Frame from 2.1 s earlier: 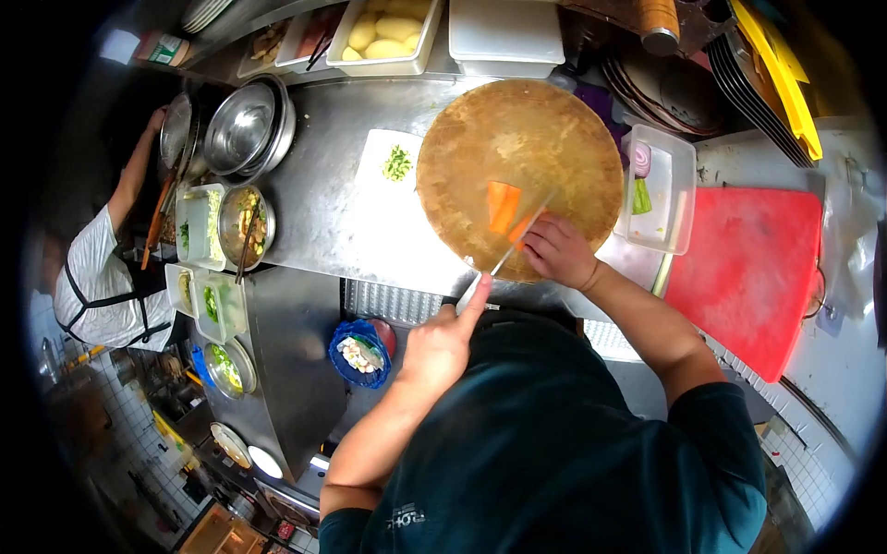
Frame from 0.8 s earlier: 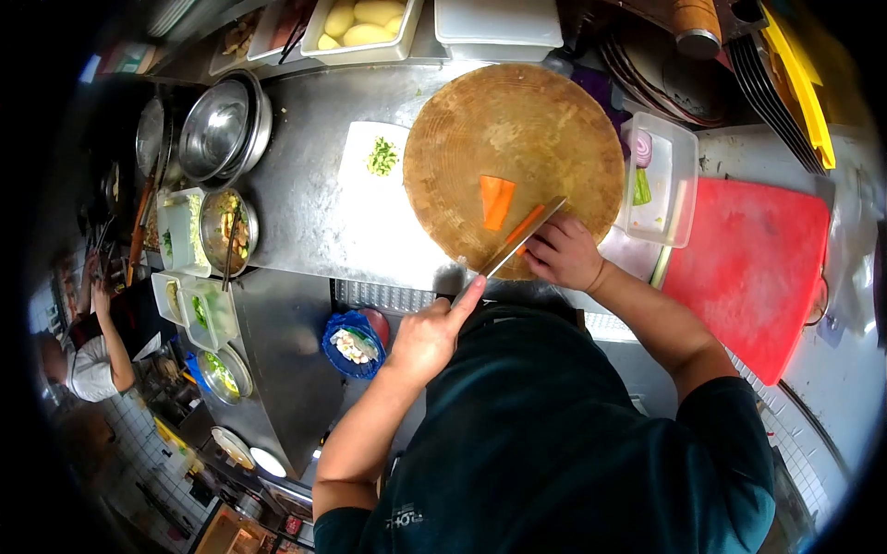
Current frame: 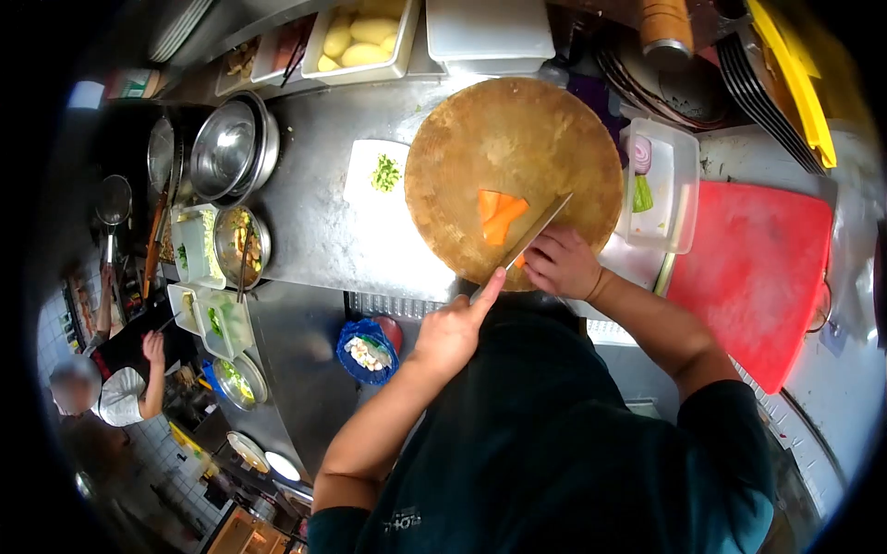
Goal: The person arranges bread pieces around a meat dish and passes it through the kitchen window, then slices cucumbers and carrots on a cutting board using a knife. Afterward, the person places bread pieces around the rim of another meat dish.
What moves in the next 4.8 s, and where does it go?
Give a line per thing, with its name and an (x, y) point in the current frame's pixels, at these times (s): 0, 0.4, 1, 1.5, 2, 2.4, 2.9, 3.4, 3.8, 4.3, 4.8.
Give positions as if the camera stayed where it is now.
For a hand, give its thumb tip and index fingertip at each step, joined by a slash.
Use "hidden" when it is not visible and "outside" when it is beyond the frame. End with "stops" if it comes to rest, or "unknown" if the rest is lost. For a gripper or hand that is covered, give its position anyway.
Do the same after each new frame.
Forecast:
cleaver with wooden handle: (532, 233) (467, 209) (459, 222) (473, 222) (478, 229) (477, 219) (478, 219) (483, 215) (482, 219) (485, 218) (506, 230)
large carrot chunk: (525, 255) (544, 232) (600, 178) stops
left hand: (465, 318)/(498, 271) (446, 318)/(440, 275) (439, 322)/(435, 274) (440, 325)/(448, 276) (424, 327)/(447, 278) (422, 316)/(445, 265) (423, 314)/(446, 264) (424, 308)/(450, 258) (418, 312)/(445, 264) (429, 311)/(452, 263) (446, 329)/(468, 278)
right hand: (531, 268)/(529, 255) (566, 243)/(561, 233) (528, 239)/(511, 230) (506, 222)/(497, 214) (508, 219)/(493, 213) (513, 220)/(498, 215) (515, 221)/(501, 215) (515, 222)/(502, 214) (517, 224)/(505, 215) (520, 234)/(509, 223) (515, 246)/(505, 235)

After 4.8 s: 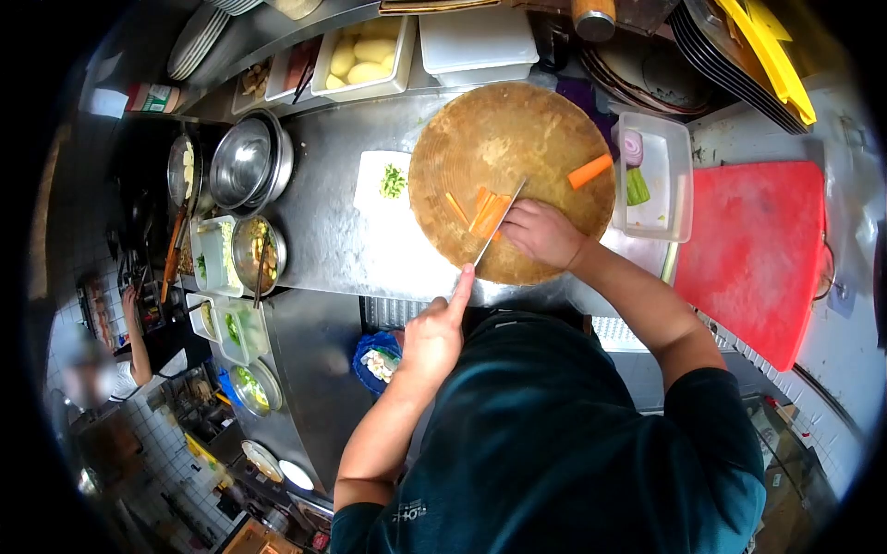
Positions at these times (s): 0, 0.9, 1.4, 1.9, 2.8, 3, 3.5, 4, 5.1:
cleaver with wooden handle: (500, 222) (503, 215) (500, 216) (499, 208) (505, 230) (513, 207) (518, 218) (513, 221) (409, 216)
left hand: (448, 319)/(466, 267) (456, 312)/(471, 259) (457, 316)/(468, 261) (462, 306)/(470, 256) (457, 322)/(475, 270) (465, 304)/(481, 251) (465, 314)/(483, 261) (464, 315)/(481, 262) (413, 325)/(387, 286)
right hand: (511, 239)/(501, 228) (516, 237)/(502, 228) (517, 236)/(506, 228) (536, 240)/(528, 228) (523, 240)/(516, 231) (524, 238)/(517, 230) (525, 240)/(518, 231) (527, 242)/(520, 231) (486, 227)/(450, 217)

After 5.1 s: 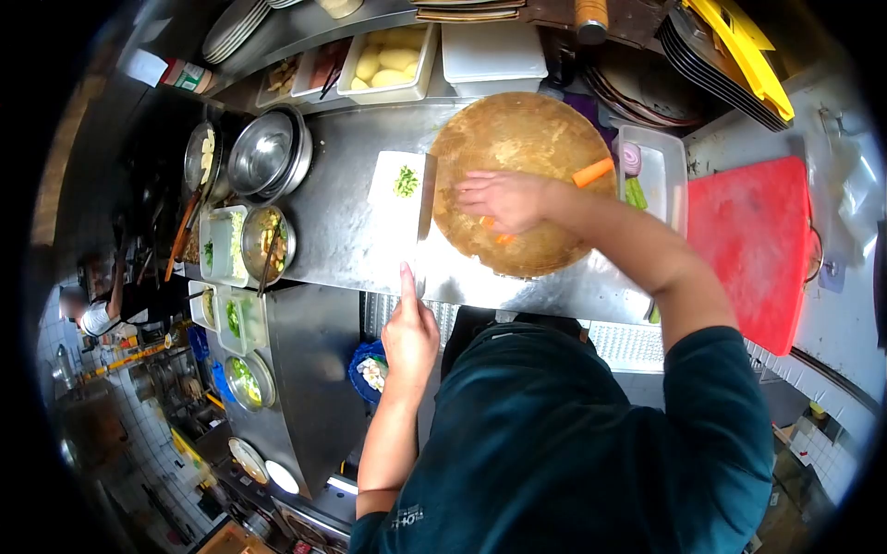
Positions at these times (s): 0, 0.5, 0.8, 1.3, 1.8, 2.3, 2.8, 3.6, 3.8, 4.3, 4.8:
cleaver with wooden handle: (425, 201) (440, 207) (456, 201) (475, 213) (489, 220) (494, 215) (491, 215) (498, 216) (499, 219) (508, 212) (505, 213)
bunch of cut carrot pieces: (495, 223) (493, 218) (491, 205) (499, 213) (491, 207) (487, 206) (487, 204) (489, 208) stops
left hand: (420, 307)/(399, 264) (428, 306)/(412, 263) (434, 294)/(425, 248) (440, 307)/(445, 260) (445, 315)/(463, 266) (444, 310)/(464, 260) (445, 311)/(463, 258) (449, 310)/(470, 260) (450, 314)/(470, 262) (457, 304)/(479, 254) (458, 308)/(477, 256)
right hand: (495, 221)/(461, 209) (516, 223)/(493, 206) (504, 225)/(501, 199) (508, 230)/(508, 210) (508, 226)/(503, 217) (510, 224)/(495, 213) (512, 224)/(498, 215) (511, 229)/(504, 221) (510, 230)/(506, 222) (519, 233)/(517, 229) (518, 231)/(517, 227)

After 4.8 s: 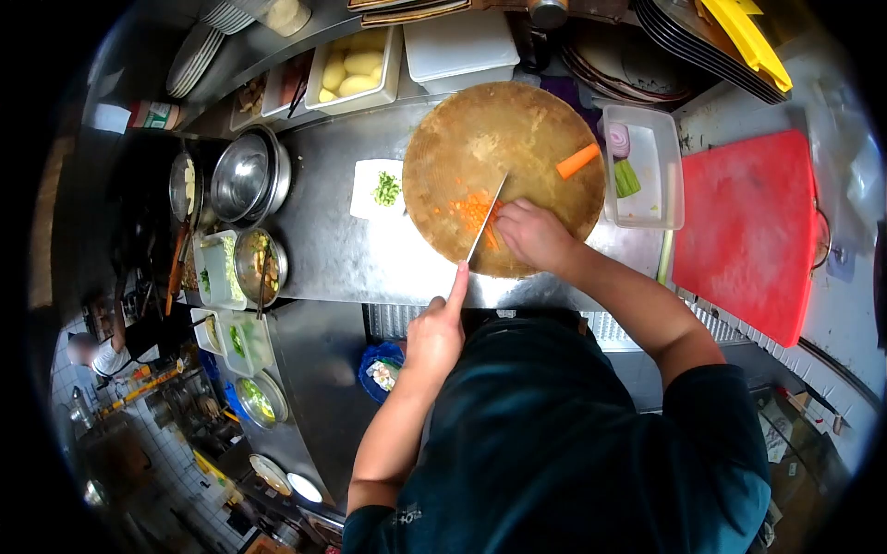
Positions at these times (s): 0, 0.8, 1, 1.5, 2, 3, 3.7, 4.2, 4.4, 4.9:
cleaver with wooden handle: (486, 216) (489, 223) (494, 226) (492, 230) (499, 229) (507, 224) (501, 224) (507, 230) stops
left hand: (448, 318)/(461, 266) (448, 328)/(459, 276) (448, 330)/(461, 278) (453, 324)/(468, 274) (455, 326)/(471, 274) (464, 319)/(480, 269) (464, 319)/(476, 269) (467, 321)/(481, 273) stops
right hand: (503, 233)/(501, 229) (505, 248)/(509, 227) (504, 247)/(509, 227) (505, 241)/(505, 234) (507, 239)/(506, 233) (511, 242)/(510, 235) (516, 247)/(516, 241) (522, 245)/(521, 238) (523, 243)/(522, 236) (530, 241)/(528, 234)

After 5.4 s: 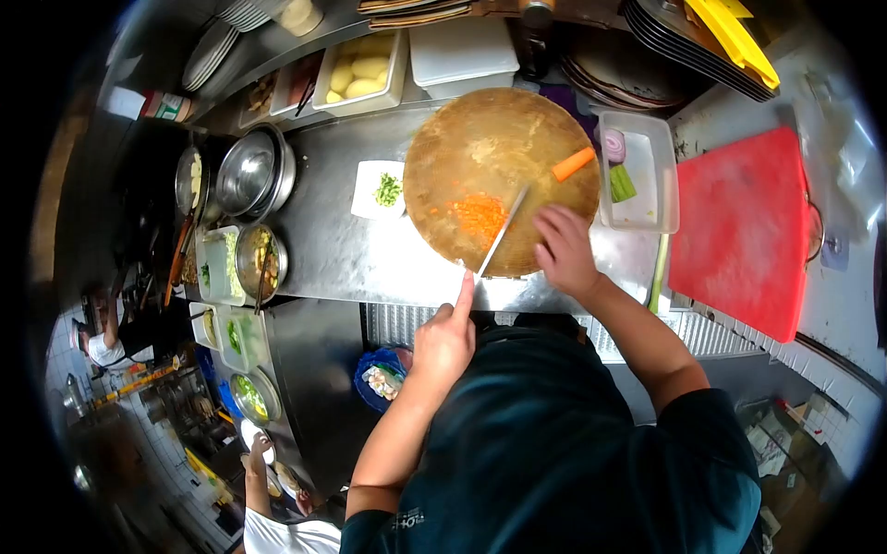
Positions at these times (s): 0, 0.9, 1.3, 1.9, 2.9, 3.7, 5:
cleaver with wooden handle: (504, 229) (421, 256) (460, 235) (453, 242) (368, 226) (335, 216) (490, 164)
bunch of cut carrot pieces: (481, 217) (481, 217) (488, 220) (471, 205) hidden (395, 183) (330, 247)
left hand: (463, 321)/(467, 273) (407, 341)/(405, 308) (445, 314)/(441, 286) (453, 307)/(428, 276) (368, 269)/(349, 247) (332, 271)/(310, 246) (355, 232)/(354, 226)
right hand: (536, 252)/(529, 224) (504, 244)/(507, 192) (481, 252)/(502, 190) (462, 213)/(479, 173) (347, 193)/(348, 174) (341, 183)/(350, 156) (631, 234)/(645, 193)

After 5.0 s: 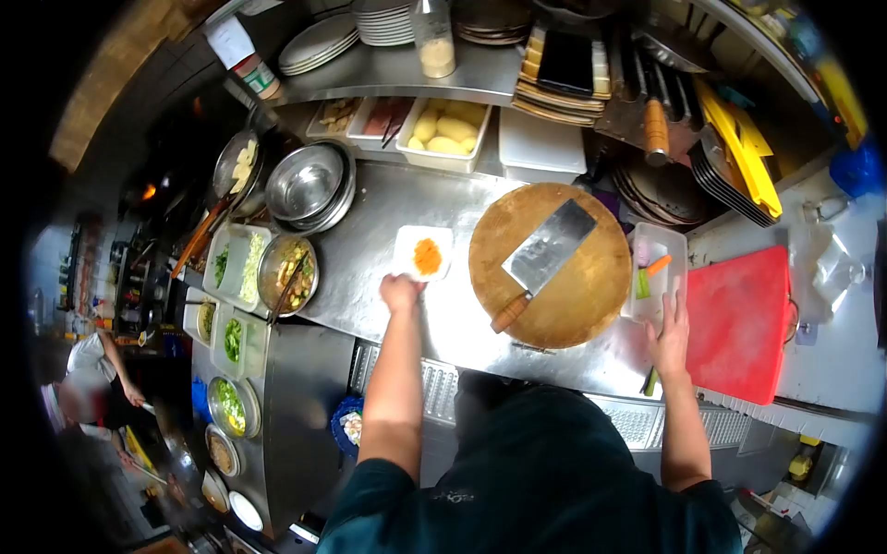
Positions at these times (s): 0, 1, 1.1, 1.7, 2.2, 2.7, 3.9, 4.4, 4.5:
small white square dish: (423, 253) (367, 282) stops
left hand: (404, 277)/(403, 271) (455, 518)/(457, 522) (467, 535)/(473, 538) (458, 538)/(460, 537) (482, 533)/(484, 532) (467, 511)/(467, 509) (193, 334)/(182, 327) (190, 258)/(189, 259) (189, 258)/(191, 259)
right hand: (651, 324)/(668, 293) (454, 387)/(441, 356) (437, 387)/(426, 358) (420, 343)/(427, 323) (408, 282)/(416, 288) (402, 332)/(405, 337) (359, 260)/(368, 241) (322, 107)/(325, 91) (358, 46)/(349, 23)

